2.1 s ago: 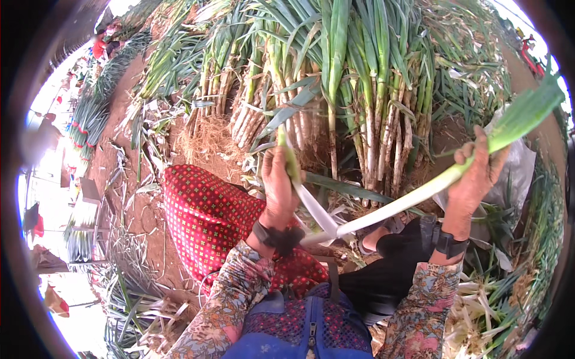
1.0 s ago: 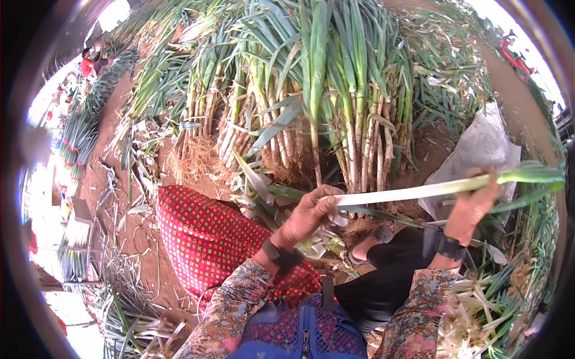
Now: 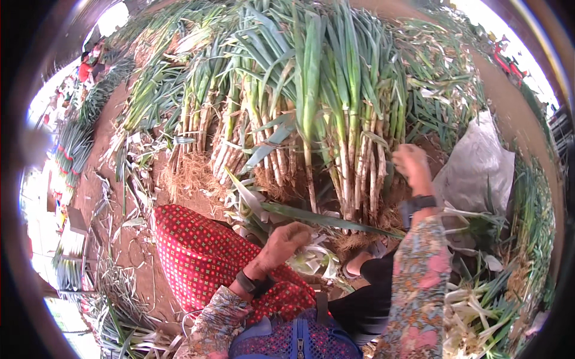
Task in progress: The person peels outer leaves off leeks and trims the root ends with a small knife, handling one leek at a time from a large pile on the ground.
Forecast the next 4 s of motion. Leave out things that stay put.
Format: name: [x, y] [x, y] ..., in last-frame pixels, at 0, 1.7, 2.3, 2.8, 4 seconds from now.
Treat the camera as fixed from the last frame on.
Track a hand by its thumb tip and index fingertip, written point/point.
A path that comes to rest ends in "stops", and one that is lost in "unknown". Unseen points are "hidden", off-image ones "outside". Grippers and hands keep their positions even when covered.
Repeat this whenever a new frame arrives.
thick leek with short leaves: hidden [328, 182] [341, 184] [355, 202] [384, 188]
left hand: [307, 234]/[311, 233] [321, 261]/[329, 239] [334, 208]/[338, 177] [349, 225]/[353, 187] [337, 221]/[333, 192]
right hand: [400, 145]/[399, 147] [343, 120]/[333, 124] [356, 139]/[351, 125] [364, 158]/[357, 151] [399, 162]/[397, 161]

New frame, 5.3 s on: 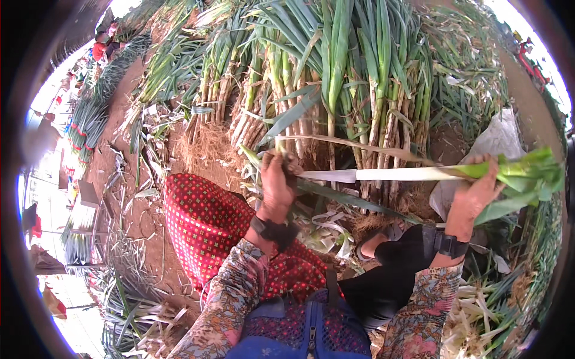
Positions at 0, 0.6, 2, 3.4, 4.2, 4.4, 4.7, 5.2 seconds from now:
thick leek with short leaves: [427, 173] [459, 185] [415, 177] [323, 194] [301, 203] [288, 212] [307, 224] [311, 169]
left hand: [279, 152]/[280, 151] [244, 141]/[239, 136] [340, 221]/[346, 207] [253, 238]/[258, 226] [217, 257]/[219, 243] [213, 269]/[216, 254] [226, 277]/[228, 265] [229, 240]/[238, 228]
right hand: [492, 157]/[498, 159] [517, 200]/[515, 201] [479, 161]/[473, 149] [389, 164]/[387, 146] [400, 159]/[406, 147] [402, 162]/[406, 151] [409, 172]/[416, 164] [378, 204]/[389, 182]

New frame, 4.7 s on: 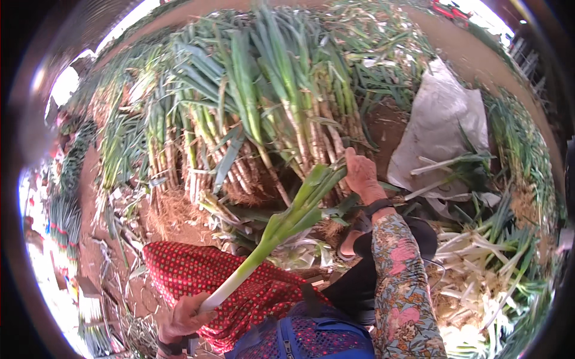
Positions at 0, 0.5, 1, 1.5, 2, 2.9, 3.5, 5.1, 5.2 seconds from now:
thick leek with short leaves: [265, 249] [247, 201] [416, 147] hidden hidden hidden hidden hidden hidden
leek with bright green leaves: [259, 144] [259, 144] [259, 144] [259, 144] [259, 144] [271, 166] [260, 159] [334, 163] [330, 164]
left hand: [216, 316]/[214, 306] [204, 283]/[207, 271] [299, 237]/[306, 215] [258, 232]/[261, 217] [277, 234]/[280, 223] [262, 169]/[268, 163] [265, 192]/[251, 172] [257, 217]/[246, 201] [273, 215]/[261, 193]
right hand: [345, 166]/[349, 156] [325, 207]/[328, 183] [425, 135]/[418, 125] [393, 114]/[392, 113] [277, 183]/[286, 171] [272, 174]/[263, 164] [257, 141]/[249, 135] [343, 117]/[344, 108] [337, 118]/[339, 109]

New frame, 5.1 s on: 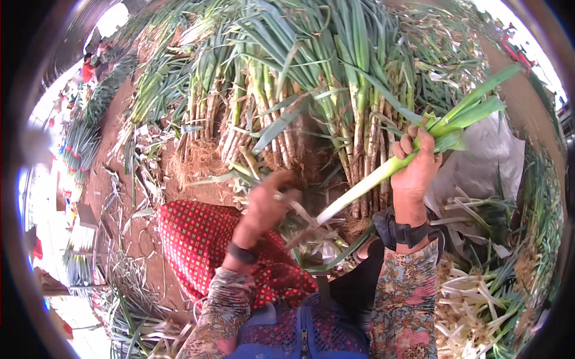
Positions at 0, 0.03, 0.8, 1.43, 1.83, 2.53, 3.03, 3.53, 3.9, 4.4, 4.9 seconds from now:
leek with bright green leaves: [391, 168] [388, 167] [371, 168] [377, 184] [382, 189] [408, 176] [406, 171] [411, 169] [394, 169] [390, 169] [383, 147]
left hand: [295, 197]/[288, 176] [314, 200]/[308, 173] [340, 198]/[342, 176] [344, 222]/[349, 212] [349, 222]/[352, 216] [251, 158]/[253, 155] [180, 125]/[183, 125] [221, 128]/[217, 122] [319, 186]/[327, 170] [293, 176]/[291, 171] [255, 175]/[249, 162]
right hand: [422, 128]/[424, 118] [417, 127]/[419, 118] [395, 134]/[387, 127] [398, 135]/[393, 126] [420, 131]/[413, 130] [492, 156]/[477, 144] [513, 182]/[500, 185] [508, 175]/[497, 179] [482, 149]/[473, 155] [463, 147]/[457, 147] [452, 149]/[450, 148]

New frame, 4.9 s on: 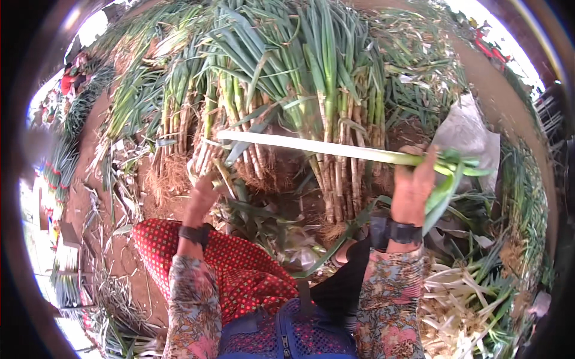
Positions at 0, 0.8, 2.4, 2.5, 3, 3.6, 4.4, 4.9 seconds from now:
leek with bright green leaves: [359, 153] [197, 172] hidden hidden hidden hidden hidden hidden
leek with long dark leaves: [330, 112] [330, 112] [330, 112] [330, 112] [330, 112] [342, 113] [367, 122] [363, 159]
left hand: [234, 184]/[227, 172] [175, 141]/[185, 143] [270, 226]/[277, 209] [263, 228]/[268, 211] [292, 238]/[295, 224] [300, 210]/[298, 193] [317, 230]/[320, 216] [350, 194]/[345, 174]
right hand: [429, 151]/[427, 150] [274, 221]/[264, 181] [437, 222]/[436, 220] [435, 215]/[433, 212] [390, 117]/[387, 112] [319, 174]/[327, 176] [365, 92]/[362, 87] [380, 126]/[359, 117]

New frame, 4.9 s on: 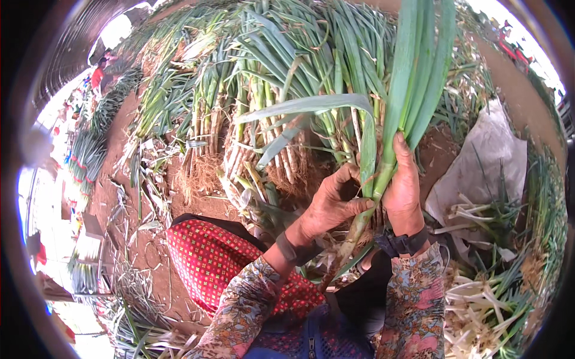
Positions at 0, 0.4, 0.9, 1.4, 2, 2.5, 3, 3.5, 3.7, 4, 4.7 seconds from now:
leek with long dark leaves: [386, 169] [392, 169] [393, 176] [379, 185] [401, 173] [396, 176] [400, 176] [433, 177] [433, 176] [410, 169] [400, 181]
left hand: [373, 203]/[369, 184] [354, 225]/[352, 219] [306, 209]/[300, 194] [360, 212]/[356, 199] [251, 182]/[251, 180] [368, 241]/[374, 218] [367, 231]/[362, 223] [257, 190]/[254, 191] [238, 196]/[238, 196] [362, 227]/[365, 204] [365, 245]/[361, 237]
right hand: [402, 136]/[382, 127] [412, 131]/[389, 129] [442, 148]/[388, 127] [418, 145]/[373, 134] [420, 139]/[411, 128] [425, 147]/[395, 129] [422, 150]/[412, 124] [471, 145]/[464, 132] [476, 147]/[469, 136] [436, 143]/[439, 130] [405, 144]/[414, 136]

